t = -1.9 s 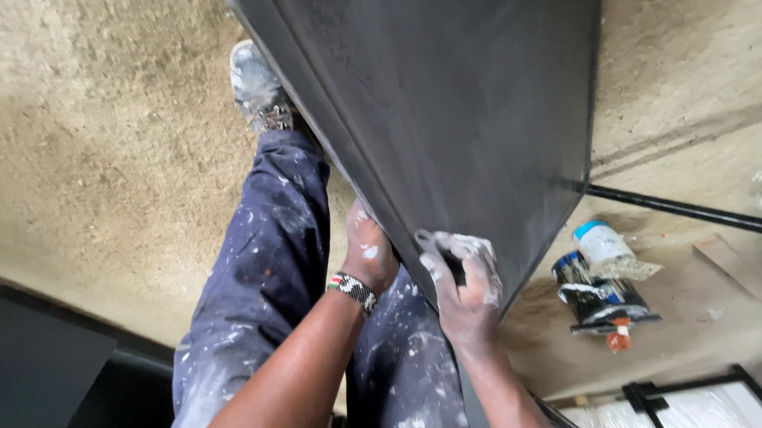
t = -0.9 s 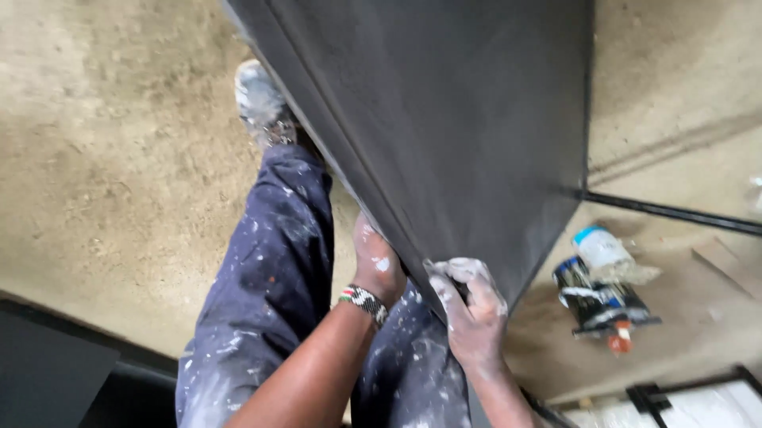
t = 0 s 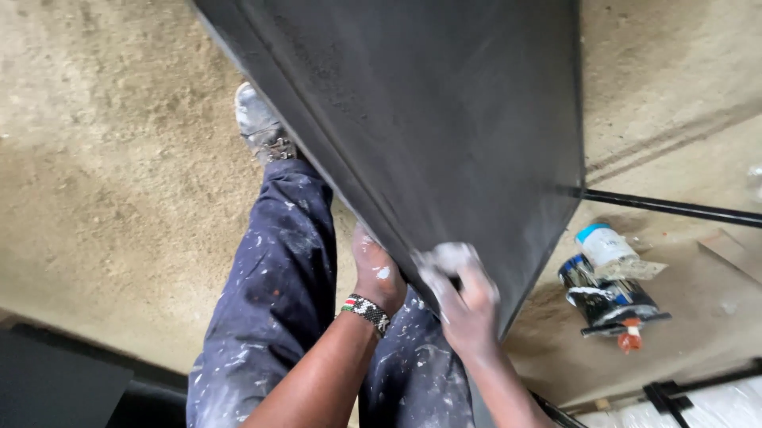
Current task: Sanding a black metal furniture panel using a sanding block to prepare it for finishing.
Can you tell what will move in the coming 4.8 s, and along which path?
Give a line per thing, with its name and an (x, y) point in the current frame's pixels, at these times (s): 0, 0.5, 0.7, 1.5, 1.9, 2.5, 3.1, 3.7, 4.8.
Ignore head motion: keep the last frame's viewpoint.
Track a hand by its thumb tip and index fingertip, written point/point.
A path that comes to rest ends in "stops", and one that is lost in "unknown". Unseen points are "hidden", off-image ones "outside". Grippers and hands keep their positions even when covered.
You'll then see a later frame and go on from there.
folded grey sandpaper: (435, 264) (416, 233) (457, 294) (515, 261) (495, 299) (493, 282) (379, 127) outside (402, 155)
left hand: (387, 212)/(405, 203) (388, 214)/(407, 205) (389, 218)/(409, 209) (460, 350)/(458, 302) (362, 199)/(397, 147) (408, 255)/(432, 227) (328, 170)/(332, 137) (341, 190)/(350, 167) (388, 168)/(364, 136)
right hand: (427, 271)/(430, 270) (404, 244)/(411, 236) (449, 301)/(456, 301) (523, 251)/(522, 226) (505, 295)/(512, 272) (503, 281)/(510, 285) (365, 145)/(372, 103) (300, 91)/outside (406, 189)/(396, 146)

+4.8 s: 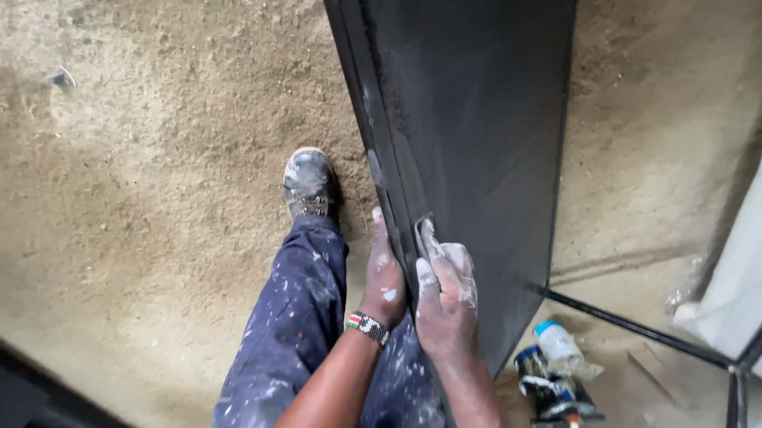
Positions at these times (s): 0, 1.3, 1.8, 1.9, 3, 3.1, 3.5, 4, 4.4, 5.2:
folded grey sandpaper: (425, 240) (502, 211) (450, 307) (451, 307) (428, 113) (437, 134) (475, 223) (501, 152) (485, 129) (452, 171)
left hand: (397, 244)/(382, 213) (424, 276)/(398, 245) (373, 227)/(396, 219) (378, 229)/(399, 221) (380, 210)/(413, 206) (384, 201)/(418, 201) (411, 191)/(429, 164) (455, 187)/(491, 179) (431, 169)/(465, 152) (388, 192)/(405, 169)
right hand: (422, 267)/(421, 232) (510, 204)/(510, 167) (440, 314)/(452, 293) (442, 314)/(454, 299) (398, 113)/(434, 113) (405, 137)/(440, 135) (455, 222)/(460, 216) (481, 156)/(492, 160) (455, 117)/(469, 131) (428, 158)/(443, 179)

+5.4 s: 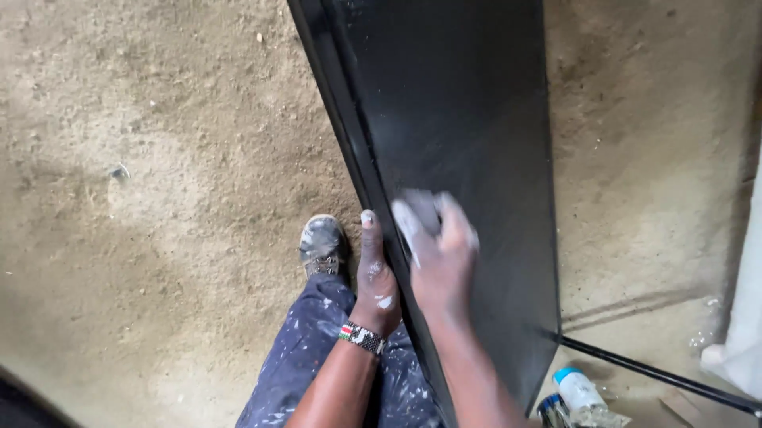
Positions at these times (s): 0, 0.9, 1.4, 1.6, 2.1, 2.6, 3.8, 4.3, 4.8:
folded grey sandpaper: (420, 212) (434, 293) (420, 279) (410, 285) (423, 275) (425, 273) (438, 288) (435, 289) (439, 270)
left hand: (359, 209)/(401, 213) (343, 223)/(385, 205) (349, 231)/(377, 211) (344, 226)/(382, 211) (346, 230)/(389, 217) (364, 235)/(393, 218) (387, 255)/(408, 258) (373, 248)/(411, 236) (379, 251)/(407, 248)
right hand: (390, 206)/(408, 210) (434, 259)/(421, 263) (409, 274)/(416, 257) (395, 311)/(412, 302) (410, 290)/(413, 262) (413, 276)/(416, 260) (423, 294)/(430, 283) (421, 291)/(424, 281) (420, 270)/(422, 257)

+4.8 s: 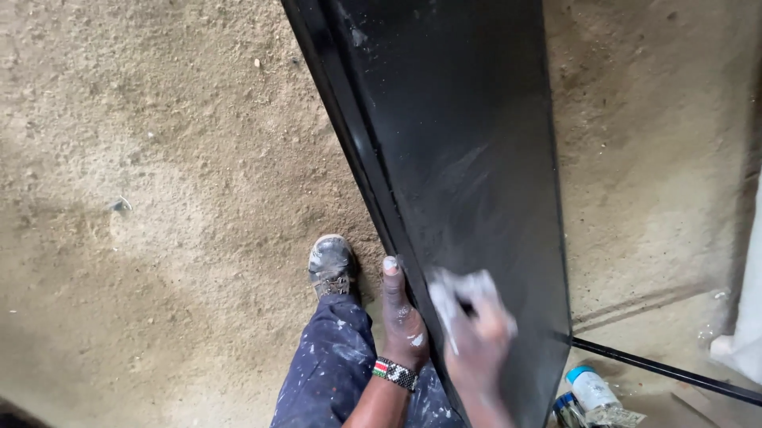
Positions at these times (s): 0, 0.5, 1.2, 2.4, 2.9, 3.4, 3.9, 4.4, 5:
folded grey sandpaper: (455, 292) (541, 283) (478, 337) (449, 142) (495, 314) (482, 344) (439, 324) (424, 273) (426, 281)
left hand: (393, 270)/(419, 267) (452, 208)/(421, 200) (395, 241)/(374, 257) (426, 251)/(384, 212) (408, 225)/(366, 188) (416, 370)/(432, 354) (381, 286)/(370, 257) (401, 315)/(405, 317) (400, 312)/(401, 316)
right hand: (436, 293)/(438, 279) (580, 245)/(546, 229) (479, 325)/(472, 324) (457, 147)/(463, 126) (506, 289)/(518, 286) (485, 327)/(485, 333) (427, 324)/(436, 313) (408, 266)/(423, 267) (411, 273)/(428, 266)

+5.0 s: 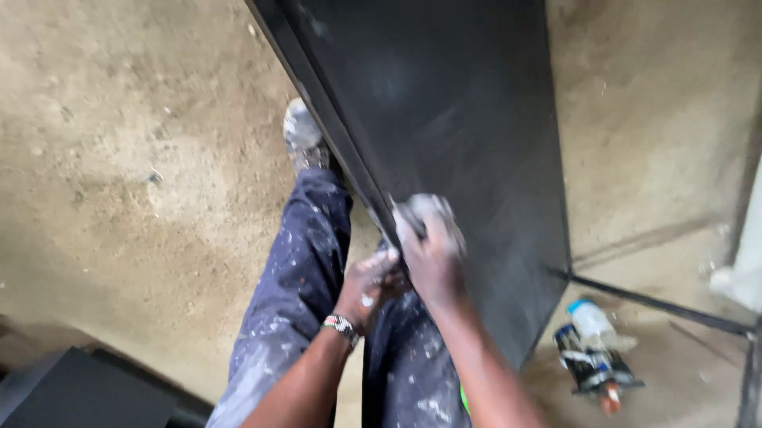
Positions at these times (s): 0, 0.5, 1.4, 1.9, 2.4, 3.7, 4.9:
folded grey sandpaper: (408, 218) (414, 233) (401, 210) (404, 210) (364, 136) (447, 299) (414, 244)
left hand: (395, 253)/(398, 257) (392, 253)/(400, 266) (386, 253)/(392, 272) (383, 247)/(390, 264) (381, 243)/(390, 260) (356, 211)/(368, 202) (375, 220)/(392, 214)
right hand: (392, 210)/(410, 203) (397, 224)/(411, 219) (381, 207)/(398, 201) (384, 209)/(399, 199) (346, 149)/(367, 128) (437, 306)/(433, 291) (401, 241)/(405, 244)

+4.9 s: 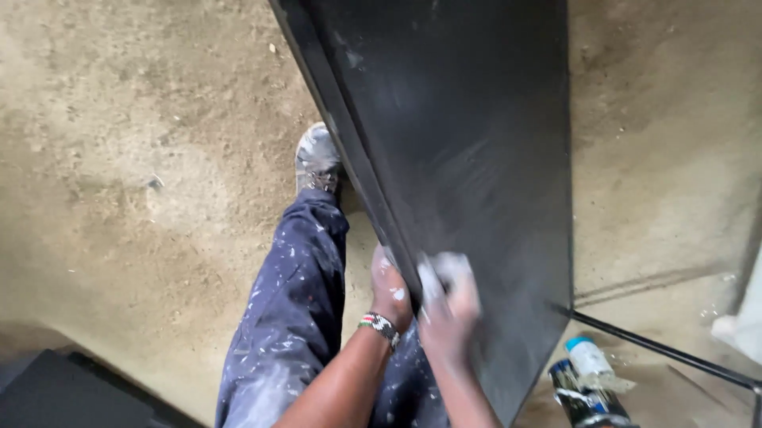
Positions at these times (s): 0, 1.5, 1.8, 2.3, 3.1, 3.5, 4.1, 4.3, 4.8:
folded grey sandpaper: (438, 275) (413, 188) (459, 325) (478, 315) (504, 294) (513, 290) (510, 243) (514, 323) (482, 326)
left hand: (395, 243)/(412, 239) (402, 248)/(420, 248) (403, 247)/(418, 243) (408, 247)/(427, 242) (409, 249)/(419, 246) (412, 250)/(421, 248) (417, 256)/(424, 253) (419, 256)/(425, 255) (426, 259)/(431, 257)
right hand: (425, 269)/(429, 273) (395, 182)/(401, 183) (450, 322)/(453, 322) (457, 312)/(471, 304) (507, 290)/(519, 279) (534, 276)/(506, 268) (536, 218)/(511, 202) (551, 295)/(503, 283) (472, 331)/(474, 314)

